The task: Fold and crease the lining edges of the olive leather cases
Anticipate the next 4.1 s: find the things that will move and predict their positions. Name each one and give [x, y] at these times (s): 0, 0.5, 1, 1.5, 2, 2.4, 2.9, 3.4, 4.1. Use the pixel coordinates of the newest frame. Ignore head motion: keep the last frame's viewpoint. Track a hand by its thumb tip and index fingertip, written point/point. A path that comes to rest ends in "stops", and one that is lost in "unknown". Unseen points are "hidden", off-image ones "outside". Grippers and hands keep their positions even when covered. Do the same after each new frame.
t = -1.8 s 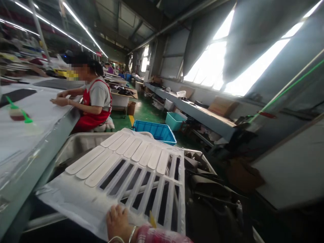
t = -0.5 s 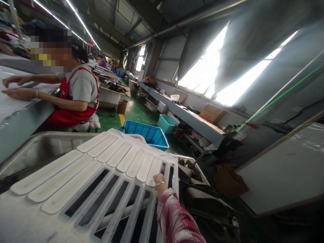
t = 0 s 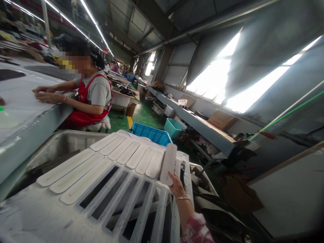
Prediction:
white oblong panel with dark divider: [169, 164] [139, 174] hidden hidden hidden hidden hidden hidden hidden
right hand: [169, 169]/[167, 168] [160, 186]/[152, 181] unknown

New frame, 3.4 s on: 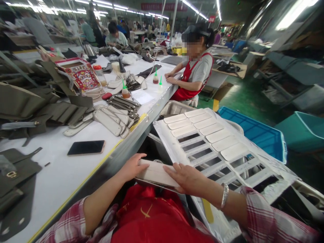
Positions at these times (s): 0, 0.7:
olive leather case: [156, 182] [152, 177]
left hand: [147, 164]/[146, 156] [158, 179]/[160, 172]

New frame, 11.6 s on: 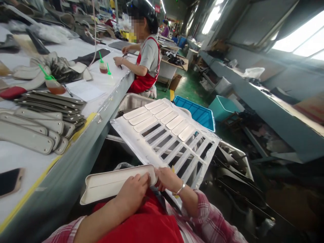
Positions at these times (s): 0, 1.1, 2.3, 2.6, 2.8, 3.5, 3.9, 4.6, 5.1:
white oblong panel with dark divider: [117, 183] [121, 182] [126, 186] [128, 186] [127, 186] [125, 183] [126, 185] [124, 184] [119, 185]
olive leather case: [119, 188] [121, 189] [126, 194] [127, 194] [127, 195] [125, 189] [126, 189] [124, 188] [119, 189]
left hand: [147, 196]/[151, 181] [89, 179]/[87, 180] [135, 174]/[141, 169] [136, 173]/[142, 171] [137, 175]/[143, 174] [134, 175]/[141, 169] [127, 175]/[136, 170] [116, 178]/[127, 172] [103, 180]/[116, 173]

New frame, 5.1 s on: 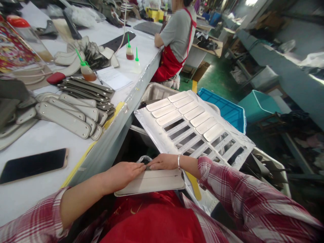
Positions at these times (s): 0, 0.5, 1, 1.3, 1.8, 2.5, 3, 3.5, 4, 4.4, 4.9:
left hand: [135, 173]/[147, 169] [121, 175]/[131, 171] [120, 175]/[130, 170] [124, 177]/[132, 171] [165, 193]/[167, 190] [168, 190]/[168, 193] [164, 197]/[168, 196] [167, 189]/[167, 190] [166, 187]/[165, 189] [165, 184]/[163, 187] [165, 184]/[164, 187]
right hand: [151, 169]/[145, 168] [138, 169]/[135, 170] [133, 170]/[128, 170] [153, 169]/[148, 166] [181, 192]/[179, 191] [183, 192]/[179, 192] [185, 196]/[182, 197] [183, 190]/[179, 191] [179, 186]/[181, 202] [175, 182]/[172, 190] [173, 182]/[170, 190]

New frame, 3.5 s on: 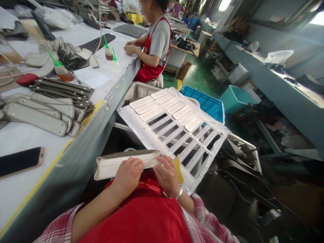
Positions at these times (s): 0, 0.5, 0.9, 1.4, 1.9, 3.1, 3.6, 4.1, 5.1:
white oblong panel with dark divider: [128, 164] [128, 164] [127, 162] [127, 163] [127, 163] [125, 160] stops
left hand: [142, 169]/[143, 170] [142, 167]/[141, 169] [141, 164]/[140, 168] [141, 165]/[141, 168] [137, 167]/[138, 167] [113, 168]/[110, 165] [101, 167]/[101, 170] [99, 167]/[98, 170] [95, 169]/[95, 174]
right hand: [157, 168]/[154, 170] [155, 166]/[157, 179] [151, 163]/[149, 171] [150, 163]/[148, 170] [144, 165]/[140, 171] [126, 165]/[123, 174] [120, 164]/[116, 173] [111, 164]/[106, 176] [105, 166]/[99, 178]

